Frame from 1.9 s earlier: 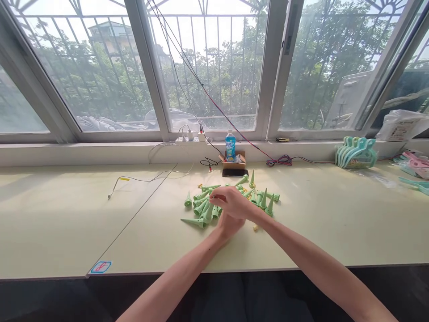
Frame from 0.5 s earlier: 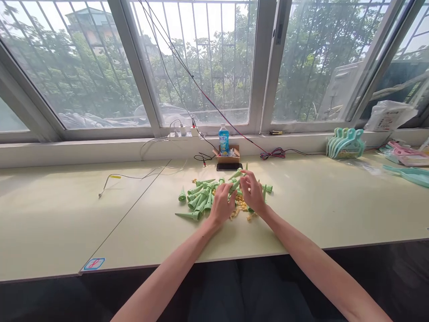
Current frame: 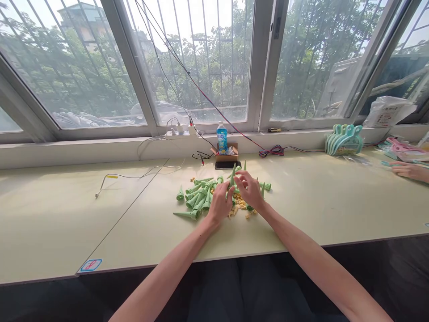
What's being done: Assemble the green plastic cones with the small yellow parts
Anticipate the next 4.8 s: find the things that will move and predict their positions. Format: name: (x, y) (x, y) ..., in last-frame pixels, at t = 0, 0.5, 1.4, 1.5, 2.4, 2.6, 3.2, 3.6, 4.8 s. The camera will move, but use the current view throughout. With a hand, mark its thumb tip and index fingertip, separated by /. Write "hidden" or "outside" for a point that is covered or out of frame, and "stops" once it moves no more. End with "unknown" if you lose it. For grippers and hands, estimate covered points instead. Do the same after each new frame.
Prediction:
green plastic cone: (233, 177) (231, 179) (222, 177) (223, 177) (224, 178) (224, 178) (221, 178) (223, 178) (225, 180)
small yellow part: hidden hidden hidden hidden (235, 209) (234, 208) (231, 185) stops
left hand: (233, 188)/(235, 183) (233, 188)/(232, 183) (227, 185)/(226, 182) (228, 185)/(226, 182) (228, 186)/(227, 183) (228, 186)/(227, 183) (227, 184)/(225, 181) (228, 185)/(225, 182) (228, 187)/(225, 185)
right hand: (235, 178)/(235, 176) (235, 179)/(234, 179) (238, 201)/(238, 204) (238, 205)/(238, 206) (236, 212)/(238, 212) (235, 210)/(238, 210) (232, 186)/(234, 190) (230, 183)/(233, 184) (230, 185)/(232, 184)

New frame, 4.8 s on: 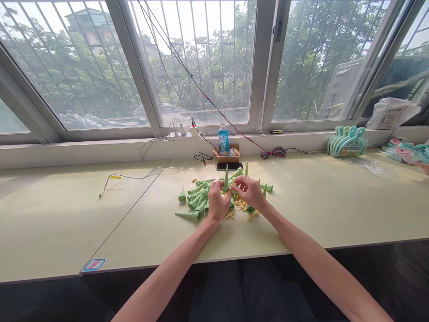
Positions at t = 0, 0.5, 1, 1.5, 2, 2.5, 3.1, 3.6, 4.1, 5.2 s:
small yellow part: (232, 186) (231, 186) (232, 185) (237, 178) stops
right hand: (232, 186)/(234, 185) (232, 185)/(233, 188) (233, 184)/(234, 190) (238, 178)/(238, 183) stops

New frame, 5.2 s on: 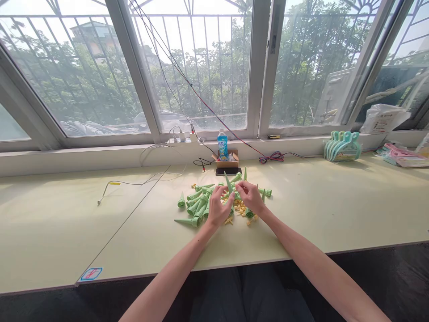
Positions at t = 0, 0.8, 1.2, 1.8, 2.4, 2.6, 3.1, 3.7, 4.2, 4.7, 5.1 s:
left hand: (233, 193)/(232, 189) (226, 187)/(231, 196) (233, 191)/(231, 193) (234, 196)/(232, 185) (225, 187)/(225, 202) (228, 188)/(231, 196) (233, 195)/(233, 187) (225, 187)/(233, 202) (227, 187)/(234, 198) (229, 187)/(233, 198) (232, 190)/(231, 192)

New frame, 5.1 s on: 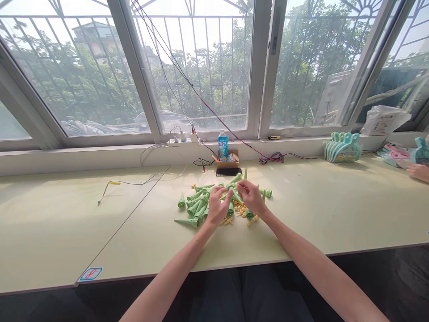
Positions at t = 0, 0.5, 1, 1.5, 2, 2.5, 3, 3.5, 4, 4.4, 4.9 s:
left hand: (232, 190)/(232, 193) (234, 194)/(231, 186) (234, 194)/(231, 183) (233, 193)/(231, 182) (234, 193)/(232, 184) (232, 193)/(232, 183) (223, 187)/(231, 197) (223, 186)/(235, 205) (227, 187)/(235, 202) (231, 191)/(235, 195) (232, 198)/(237, 186)

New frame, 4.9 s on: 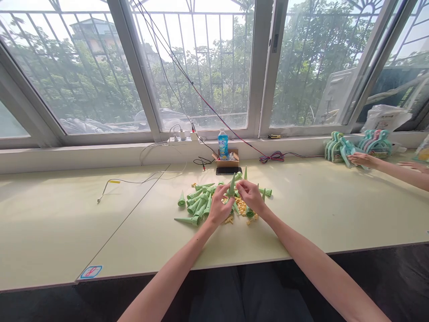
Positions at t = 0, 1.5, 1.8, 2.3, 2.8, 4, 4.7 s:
left hand: (232, 197)/(237, 185) (232, 190)/(231, 191) (235, 192)/(231, 186) (233, 191)/(228, 181) (221, 184)/(236, 206) (234, 195)/(238, 184) (228, 186)/(231, 189)

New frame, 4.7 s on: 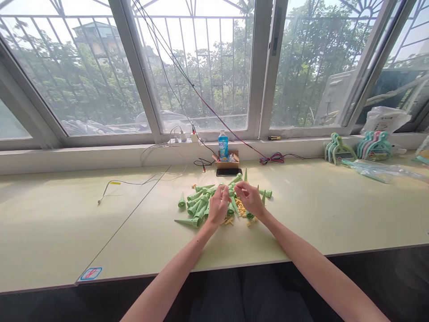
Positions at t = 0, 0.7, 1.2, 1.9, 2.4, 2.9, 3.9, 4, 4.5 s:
left hand: (228, 187)/(231, 191) (233, 195)/(230, 184) (228, 189)/(228, 189) (222, 186)/(230, 206) (221, 187)/(231, 205) (223, 188)/(233, 198) (234, 195)/(235, 186) (233, 193)/(233, 186) (225, 188)/(233, 204)

